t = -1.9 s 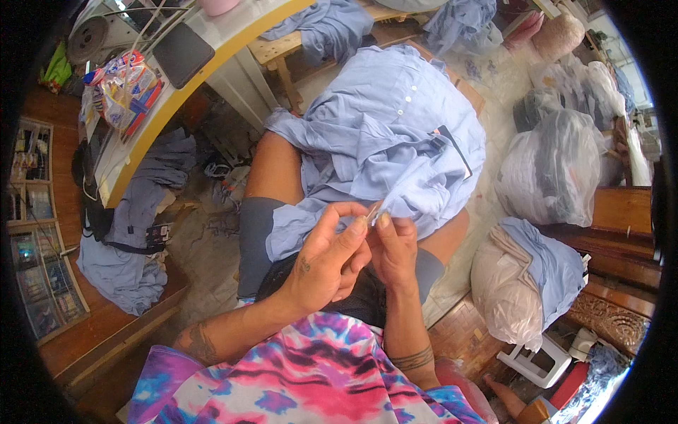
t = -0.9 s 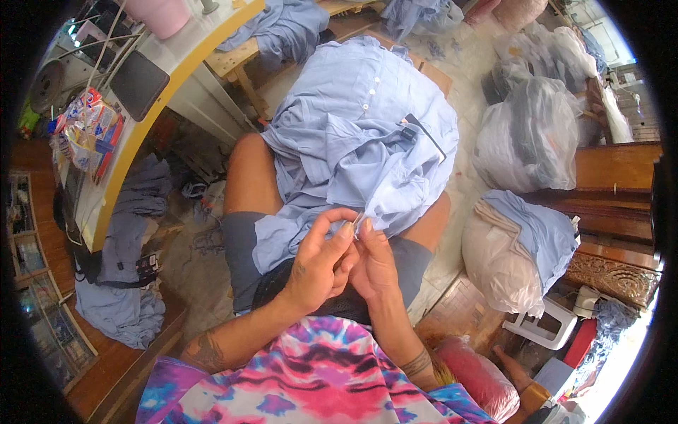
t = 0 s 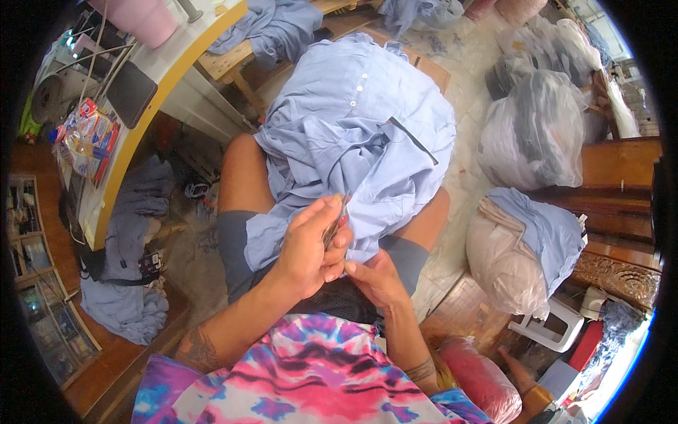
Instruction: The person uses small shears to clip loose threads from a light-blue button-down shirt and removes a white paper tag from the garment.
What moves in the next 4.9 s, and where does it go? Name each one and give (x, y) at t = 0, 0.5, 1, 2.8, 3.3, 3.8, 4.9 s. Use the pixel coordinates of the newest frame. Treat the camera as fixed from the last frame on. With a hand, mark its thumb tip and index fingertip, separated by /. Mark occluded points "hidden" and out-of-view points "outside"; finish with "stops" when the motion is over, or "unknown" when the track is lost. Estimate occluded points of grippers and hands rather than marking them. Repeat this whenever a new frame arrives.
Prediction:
light-blue button-down shirt: (358, 178) (359, 175) (353, 181) (326, 158) (333, 160) stops
small thread shears: (336, 223) (345, 227) (340, 232) (300, 230) (298, 231) (288, 227) (274, 208)
left hand: (331, 200)/(347, 204) (339, 215)/(352, 217) (335, 213)/(351, 217) (295, 205)/(315, 198) (285, 211)/(309, 200) (280, 210)/(292, 222) (266, 183)/(274, 193)
right hand: (348, 264)/(342, 240) (369, 212)/(353, 209) (358, 226)/(353, 224) (363, 183)/(341, 200) (330, 204)/(312, 222) (323, 224)/(329, 212) (343, 252)/(360, 222)

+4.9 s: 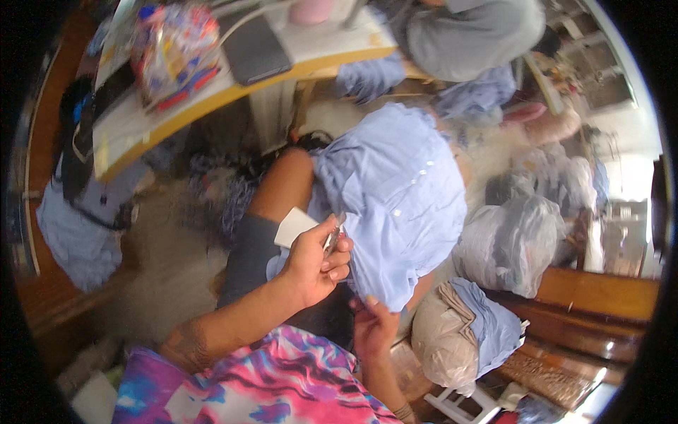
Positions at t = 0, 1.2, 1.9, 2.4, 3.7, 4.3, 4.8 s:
light-blue button-down shirt: (394, 217) (417, 228) (418, 213) (417, 219) (411, 205) stops
small thread shears: (333, 238) (358, 240) (349, 259) (358, 241) (351, 231) stops
left hand: (333, 214)/(340, 227) (361, 222)/(379, 228) (355, 235)/(373, 235) (356, 225)/(363, 241) (345, 215)/(362, 219) (346, 212)/(356, 226) (347, 211)/(356, 223)
right hand: (374, 295)/(387, 274) (356, 281)/(355, 262) (384, 240)/(371, 240) (369, 257)/(365, 252) (368, 225)/(364, 231) (370, 228)/(370, 222) (371, 232)/(369, 226)

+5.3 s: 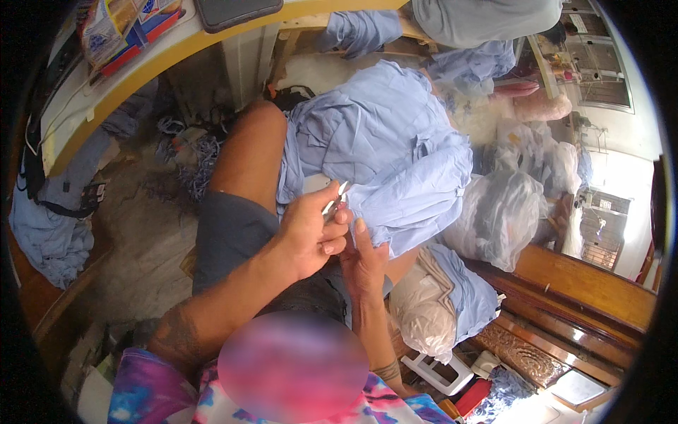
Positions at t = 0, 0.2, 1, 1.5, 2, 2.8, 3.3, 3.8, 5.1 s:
small thread shears: (335, 200) (336, 205) (343, 229) (336, 221) (329, 223) (319, 190) (349, 219) (351, 222) (346, 203)
left hand: (336, 188)/(343, 204) (335, 185)/(343, 201) (339, 209)/(356, 215) (327, 202)/(346, 204) (326, 204)/(347, 213) (342, 196)/(335, 201) (360, 228)/(358, 240) (361, 230)/(351, 242) (356, 210)/(357, 214)
right hand: (363, 221)/(360, 210) (361, 231)/(359, 215) (364, 215)/(365, 207) (365, 217)/(367, 208) (379, 214)/(369, 219) (389, 217)/(373, 214) (377, 222)/(364, 218) (374, 218)/(362, 216) (367, 228)/(367, 223)

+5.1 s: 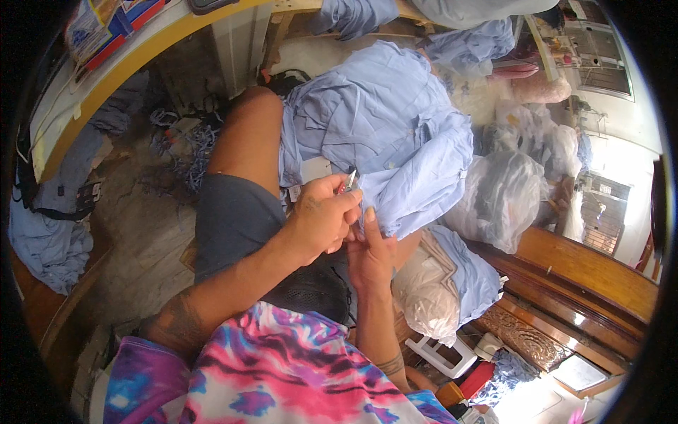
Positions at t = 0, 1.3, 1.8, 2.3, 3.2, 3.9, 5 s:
small thread shears: (347, 185) (353, 206) (349, 202) (348, 200) (349, 197) (353, 198) (349, 179)
left hand: (358, 192)/(359, 197) (359, 216)/(365, 205) (358, 209)/(366, 204) (357, 208)/(363, 208) (349, 208)/(346, 194) (355, 208)/(352, 198) (356, 191)/(360, 173)
right hand: (370, 211)/(369, 205) (382, 201)/(378, 202) (371, 212)/(366, 222) (381, 208)/(375, 216) (377, 194)/(360, 194) (373, 198)/(360, 202) (371, 212)/(356, 216)

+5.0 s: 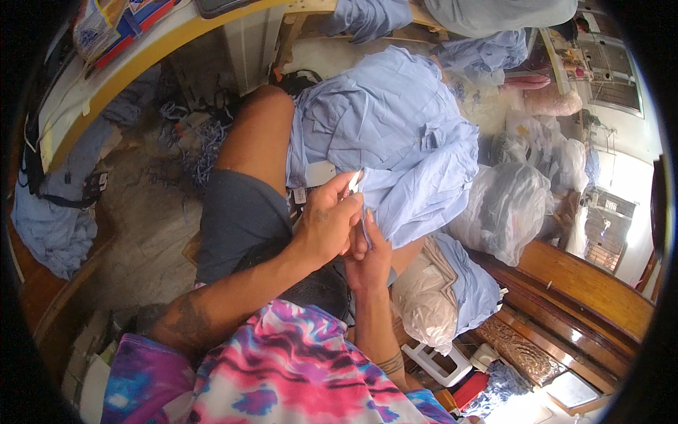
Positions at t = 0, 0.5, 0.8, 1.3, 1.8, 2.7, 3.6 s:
light-blue button-down shirt: (418, 189) (424, 186) (422, 189) (419, 190) (420, 190) (410, 178) (452, 202)
small thread shears: (353, 184) (358, 195) (352, 192) (332, 127) (353, 181) (292, 181) (195, 116)
left hand: (359, 197)/(363, 179) (359, 203)/(364, 178) (362, 198)/(366, 177) (343, 137)/(352, 125) (377, 193)/(373, 194) (310, 181)/(306, 167) (196, 148)/(201, 97)
right hand: (372, 218)/(357, 221) (378, 189)/(359, 182) (372, 191)/(354, 185) (375, 204)/(365, 210) (380, 203)/(364, 197) (397, 212)/(404, 221) (519, 230)/(515, 211)

